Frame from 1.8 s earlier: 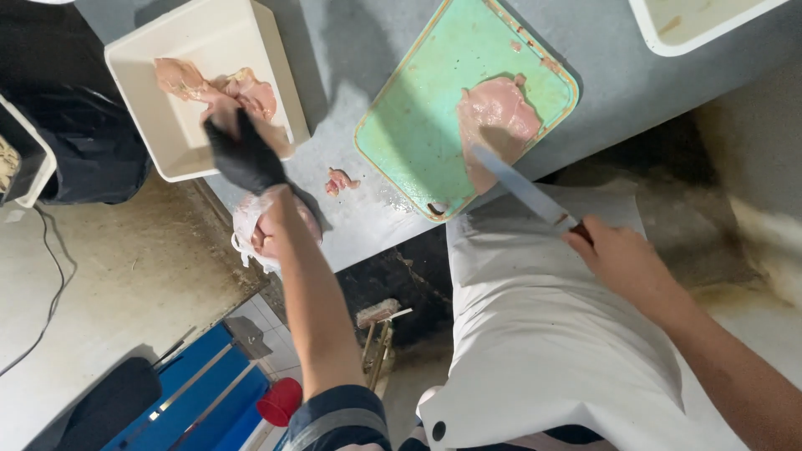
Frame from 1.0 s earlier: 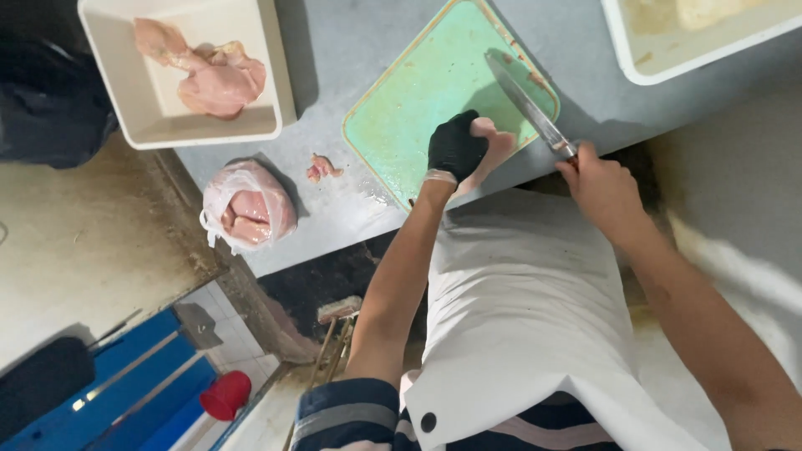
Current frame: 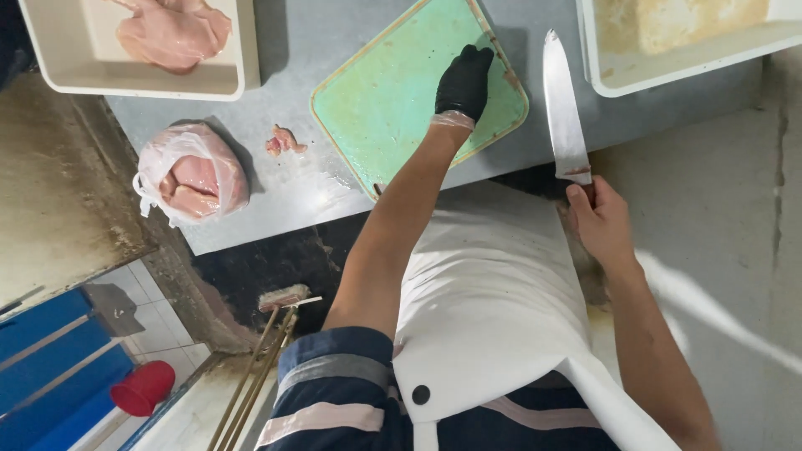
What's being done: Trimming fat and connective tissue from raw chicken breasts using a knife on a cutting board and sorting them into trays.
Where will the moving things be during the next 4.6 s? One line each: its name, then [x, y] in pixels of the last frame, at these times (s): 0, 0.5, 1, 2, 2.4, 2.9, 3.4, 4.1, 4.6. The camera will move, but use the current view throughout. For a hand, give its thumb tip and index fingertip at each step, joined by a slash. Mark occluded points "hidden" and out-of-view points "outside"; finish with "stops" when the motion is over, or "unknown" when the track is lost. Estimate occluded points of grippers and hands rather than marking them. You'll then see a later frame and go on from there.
large kitchen knife: [568, 132] [570, 150] [564, 153] [567, 139] [565, 180] [516, 173] [416, 198] [382, 223] [429, 197]
green cutting board: [416, 100] [416, 100] [416, 100] [422, 97] [419, 122] [390, 140] stops
thick raw chicken breast: hidden hidden hidden hidden hidden hidden hidden [192, 179] [239, 168]
left hand: [476, 76]/[487, 53] [497, 78]/[501, 76] [498, 97]/[500, 95] [418, 55]/[392, 26] [437, 82]/[409, 52] [252, 147]/[237, 135] [220, 189]/[208, 188] [191, 186]/[189, 175] [246, 170]/[232, 150]
right hand: [573, 187]/[576, 206] [573, 205]/[576, 219] [565, 210]/[567, 221] [583, 186]/[610, 193] [584, 228]/[615, 239] [530, 226]/[548, 229] [437, 245]/[460, 257] [401, 267]/[422, 283] [445, 250]/[459, 260]

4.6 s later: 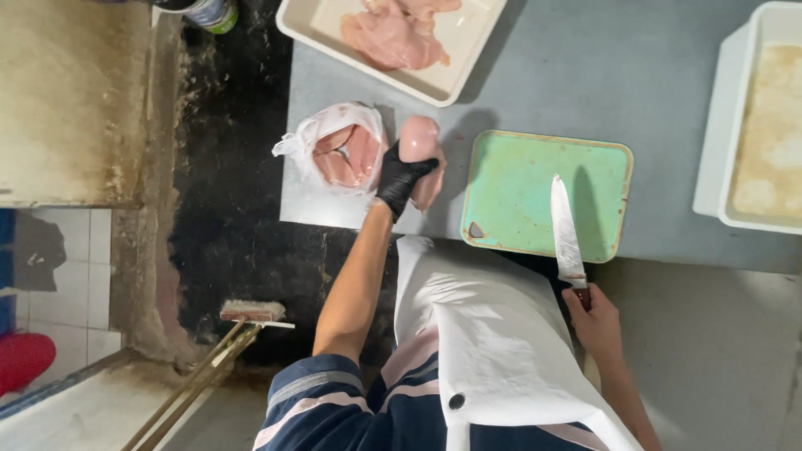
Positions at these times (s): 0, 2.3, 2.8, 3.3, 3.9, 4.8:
large kitchen knife: [568, 244] hidden hidden hidden [577, 229] [534, 165]
thick raw chicken breast: [422, 157] [532, 177] [506, 191] [515, 191] [509, 194] [509, 187]
left hand: [438, 160]/[418, 141] [574, 188]/[563, 172] [520, 196]/[503, 185] [523, 185]/[516, 207] [510, 188]/[496, 161] [506, 179]/[518, 173]

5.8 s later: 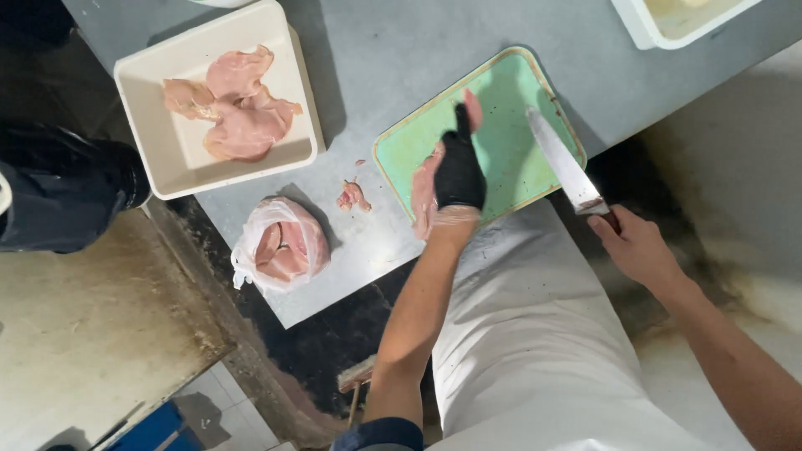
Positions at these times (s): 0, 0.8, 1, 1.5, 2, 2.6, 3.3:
large kitchen knife: [570, 173] [545, 172] [534, 167] [533, 199] [549, 223] [583, 205] [560, 207]
thick raw chicken breast: [426, 190] [426, 190] [426, 190] [426, 190] [426, 190] [426, 190] [463, 173]
small raw chicken strip: [471, 113] [510, 148] [506, 142] [511, 145] [509, 147] [433, 124] [262, 90]
left hand: [468, 165]/[480, 129] [537, 147]/[505, 111] [533, 145]/[501, 112] [523, 151]/[499, 115] [492, 114]/[493, 109] [427, 133]/[427, 126] [467, 155]/[456, 135]
right hand: [591, 222]/[613, 244] [566, 210]/[573, 227] [545, 203]/[554, 213] [545, 236]/[552, 237] [575, 262]/[583, 275] [604, 245]/[610, 260] [583, 251]/[587, 264]

